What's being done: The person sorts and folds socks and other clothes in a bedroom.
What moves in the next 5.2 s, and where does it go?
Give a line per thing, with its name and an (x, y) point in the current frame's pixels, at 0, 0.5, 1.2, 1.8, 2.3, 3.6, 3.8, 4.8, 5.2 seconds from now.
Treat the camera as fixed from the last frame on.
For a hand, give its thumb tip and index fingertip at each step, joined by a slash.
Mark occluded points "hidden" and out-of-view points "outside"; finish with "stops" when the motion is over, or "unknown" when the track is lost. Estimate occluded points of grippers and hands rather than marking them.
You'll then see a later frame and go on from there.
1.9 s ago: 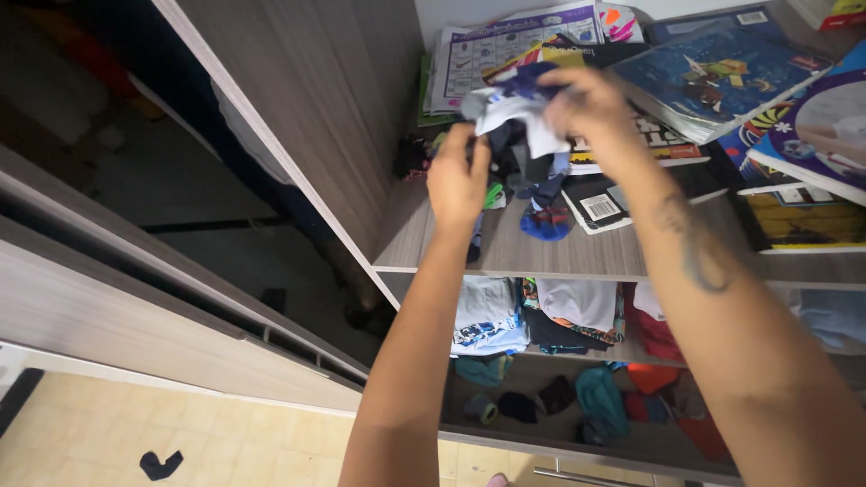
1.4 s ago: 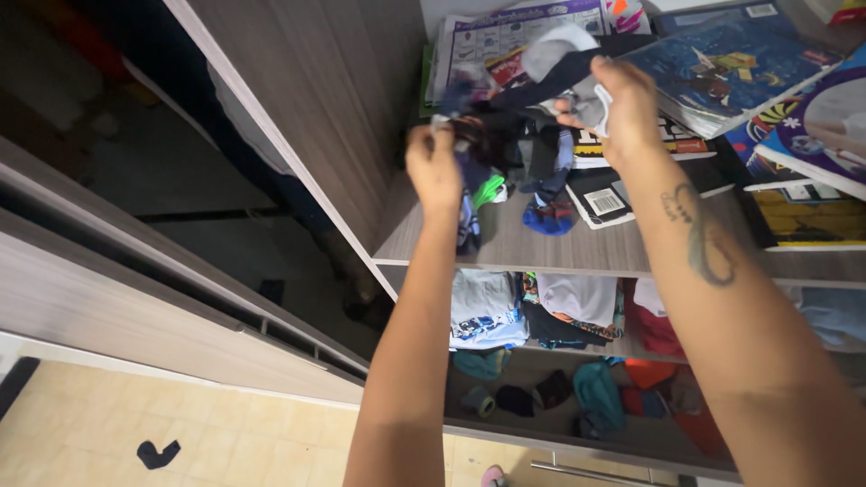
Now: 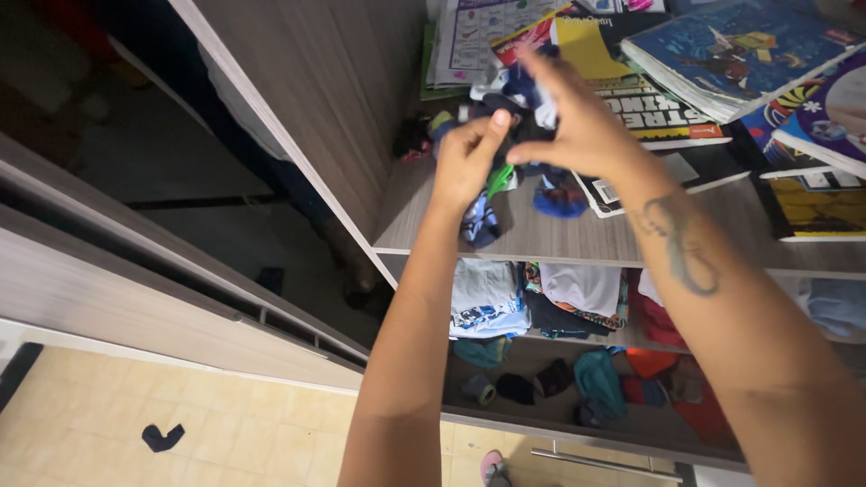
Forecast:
bunch of loose dark and white socks: (514, 108) (510, 96) (506, 114) (540, 92) (544, 93) (460, 100) (433, 96) (478, 139) (480, 150)
blue sock with neon green cuff: (498, 179) (462, 164) (466, 171) (474, 181) (442, 199) stops
navy sock with pale patch: hidden hidden hidden hidden hidden (578, 70) (593, 47) hidden hidden
left hand: (502, 116)/(503, 122) (444, 197)/(439, 177) (428, 157)/(430, 172) (479, 169)/(474, 162) (537, 144)/(515, 75) (440, 114)/(428, 82) (419, 104)/(403, 78) (429, 100)/(430, 120) (430, 262)/(429, 261)
right hand: (516, 149)/(530, 41) (490, 166)/(463, 126) (521, 102)/(514, 108) (590, 78)/(589, 72) (586, 50)/(571, 52) (641, 27)/(622, 20) (663, 15)/(640, 6) (482, 185)/(469, 135) (474, 174)/(480, 118)

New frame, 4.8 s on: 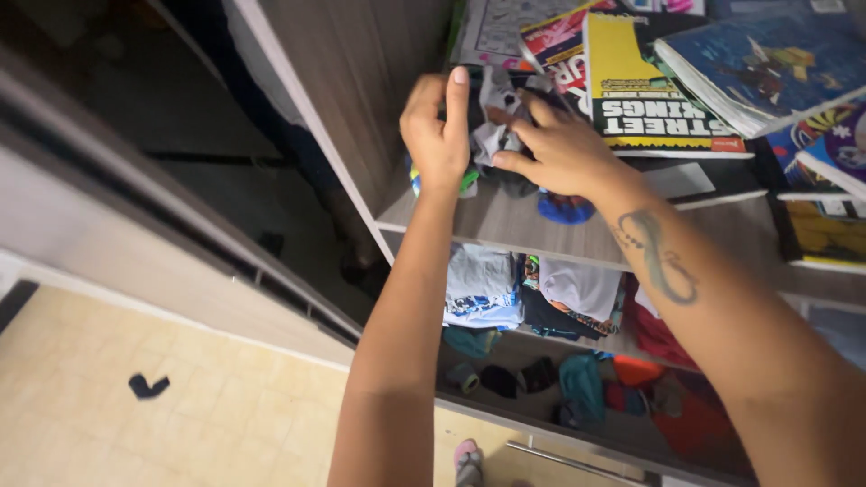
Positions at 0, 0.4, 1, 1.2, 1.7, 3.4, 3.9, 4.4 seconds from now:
left hand: (457, 71)/(455, 93) (438, 237)/(436, 236) outside outside outside outside outside outside
right hand: (498, 168)/(491, 115) (493, 153)/(507, 95) outside outside outside outside unknown

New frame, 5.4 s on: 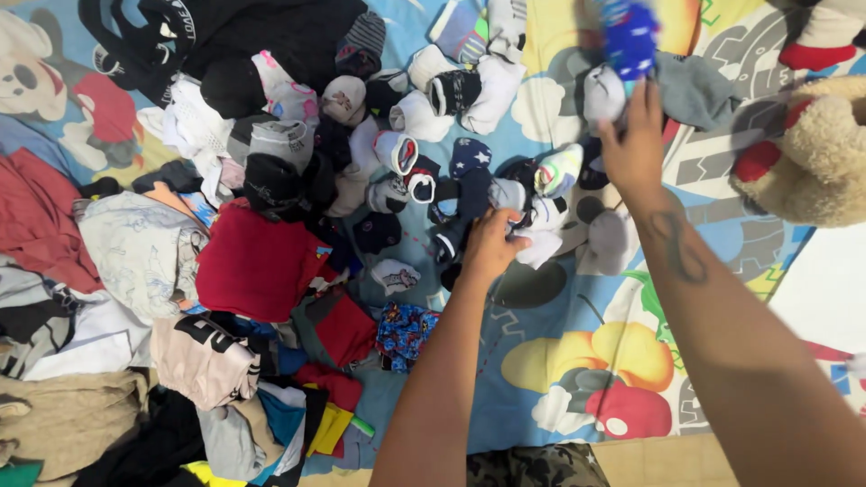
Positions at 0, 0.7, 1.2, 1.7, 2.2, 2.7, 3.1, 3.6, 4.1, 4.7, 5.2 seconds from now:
bright blue star-patterned socks: (629, 37) hidden hidden hidden hidden hidden hidden (665, 48) (665, 48) hidden hidden
white folded sock pair: (604, 95) (571, 98) stops
white and pale yellow sock roll: (559, 169) (554, 198) (644, 338) (533, 345) (502, 354) (499, 346) (525, 335) (539, 291) (596, 292) (579, 395) (616, 426)
pale blue sock roll with red trim: (395, 150) (395, 150) (395, 150) (395, 150) (395, 150) (396, 134) (551, 277) (549, 252) (600, 262) (568, 332) (601, 358)
dark sock roll with light trim: (447, 246) (447, 246) (447, 246) (491, 297) (534, 347) (535, 321) (567, 322) (574, 294) (618, 302) hidden hidden
lavender sock roll with green patch: (461, 30) (461, 30) (461, 30) (461, 30) (461, 30) (461, 30) (461, 30) (461, 30) (486, 93) (549, 322) hidden
gray patterned sock roll: (506, 195) (522, 188) (522, 188) (522, 188) (522, 188) (522, 188) (522, 188) (522, 188) (522, 188) (522, 188) (583, 339)
left hand: (527, 241)/(517, 216) (466, 282)/(467, 270) (429, 300)/(421, 292) (485, 278)/(465, 249) (468, 302)/(466, 297) (445, 193)/(423, 147) (537, 300)/(540, 293) (487, 61)/(460, 0) (509, 156)/(479, 129) (565, 235)/(556, 208) (589, 369)/(579, 324)
right hand: (598, 123)/(627, 85) (547, 212)/(551, 161) (657, 305)/(667, 297) (577, 291)/(557, 280) (520, 317)/(520, 299) (514, 314)/(521, 283) (563, 303)/(544, 276) (573, 266)/(546, 254) (622, 274)/(578, 238) (592, 337)/(553, 309) (613, 356)/(588, 316)

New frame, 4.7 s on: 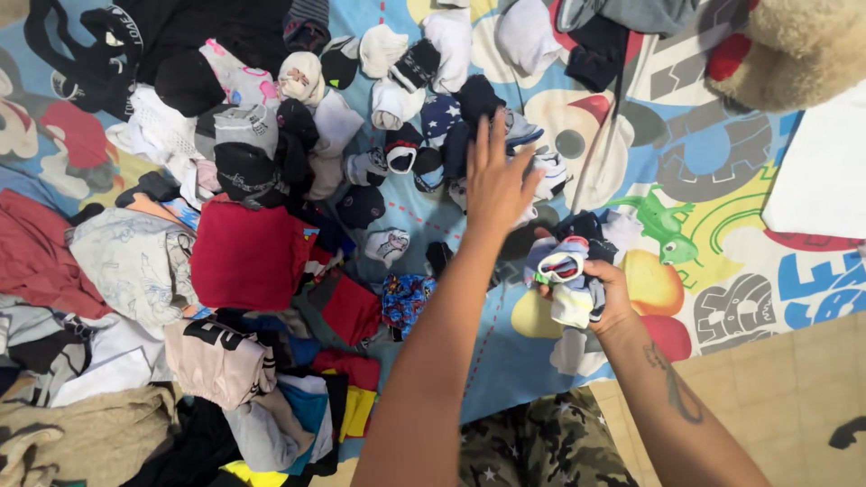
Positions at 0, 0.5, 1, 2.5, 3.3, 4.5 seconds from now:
white and pale yellow sock roll: (571, 307) (603, 323) (538, 356) hidden hidden hidden
pale blue sock roll with red trim: (563, 264) (600, 283) (521, 326) hidden hidden hidden
gray patterned sock roll: (520, 130) (574, 263) (505, 315) hidden hidden hidden
navy sock roll with pink motif: (582, 226) (582, 226) (582, 226) (576, 238) (544, 308) (539, 300)
small white sock roll: (622, 230) (622, 230) (622, 230) (613, 222) (568, 269) (565, 264)
navy sock roll with light blue cuff: (497, 163) (497, 163) (497, 163) (497, 163) (497, 163) (486, 199)
left hand: (542, 169)/(528, 146) (586, 292)/(570, 253) (500, 295)/(491, 286) (488, 277)/(466, 244) (497, 247)/(492, 223) (481, 177)/(493, 166)
right hand: (586, 264)/(545, 247) (610, 279)/(580, 247) (538, 319)/(517, 323) (576, 271)/(583, 222) (553, 316)/(550, 291) (545, 314)/(545, 286)

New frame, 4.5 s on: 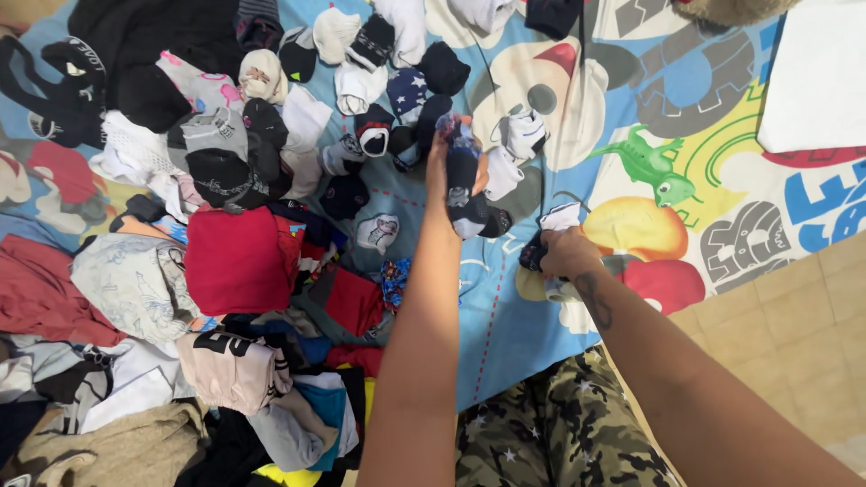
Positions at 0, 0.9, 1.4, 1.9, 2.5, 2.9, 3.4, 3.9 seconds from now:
white folded sock pair: (482, 11) (482, 11) (482, 11) (482, 11) (482, 11) (482, 11) (449, 33) (471, 54)
pale blue sock roll with red trim: hidden hidden (520, 283) (522, 290) (542, 292) (553, 294) (560, 293) (566, 290)
navy sock roll with pink motif: (534, 253) (559, 236) (548, 239) (541, 243) (544, 249) (543, 249) (550, 247) (555, 245)
small white sock roll: (560, 218) hidden hidden (568, 218) (584, 228) (580, 234) (585, 233) (589, 231)
navy sock roll with light blue cuff: (460, 156) (534, 254) (489, 239) (461, 236) (478, 149) stops
left hand: (452, 134)/(462, 120) (536, 261)/(528, 246) (483, 242)/(486, 239) (435, 232)/(440, 228) (466, 143)/(458, 136) (516, 73)/(499, 39) (453, 52)/(438, 35) (461, 82)/(455, 88)
right hand: (547, 270)/(543, 243) (550, 234)/(532, 260) (531, 245)/(520, 260) (519, 263)/(535, 242) (536, 277)/(561, 246) (536, 277)/(555, 254) (540, 274)/(559, 249) (546, 274)/(562, 251)

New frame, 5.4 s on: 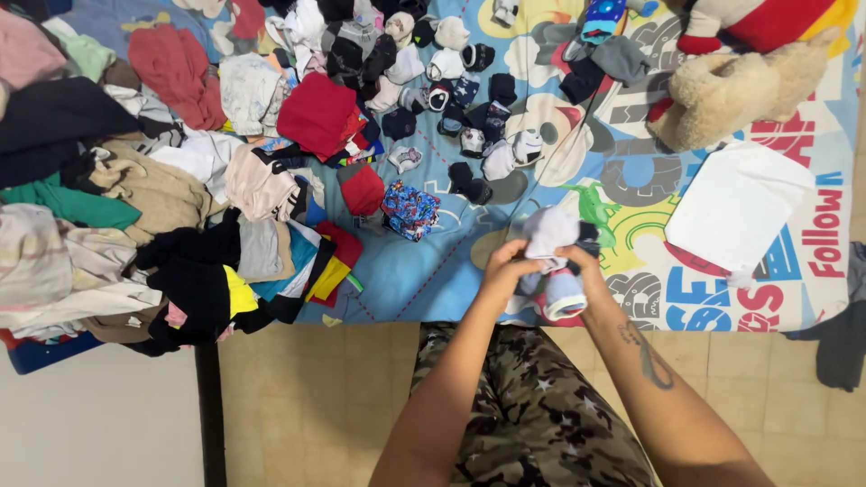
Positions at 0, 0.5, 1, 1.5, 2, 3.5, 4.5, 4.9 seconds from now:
white folded sock pair: (552, 230) (609, 232) (572, 216) (557, 203) (538, 208) (178, 447) outside outside
white and pale yellow sock roll: (503, 215) (503, 215) (489, 202) (474, 190) (460, 177) outside outside hidden
pale blue sock roll with red trim: (564, 295) (613, 289) (583, 267) (569, 250) (555, 261) (264, 477) outside outside
lavender sock roll with green patch: hidden (583, 269) (552, 252) (540, 236) (521, 250) hidden hidden hidden
navy sock roll with pink motif: (587, 241) hidden hidden hidden hidden (174, 467) outside outside
small white sock roll: hidden hidden hidden hidden hidden (122, 471) outside outside
left hand: (536, 261)/(536, 246) (530, 255)/(523, 228) (514, 196)/(504, 189) (475, 150)/(476, 131) (458, 175)/(466, 167) outside/(171, 453) outside outside
right hand: (563, 248)/(556, 242) (617, 249)/(609, 239) (583, 230)/(572, 225) (568, 214)/(560, 212) (550, 221)/(543, 211) (202, 484)/(188, 459) outside outside

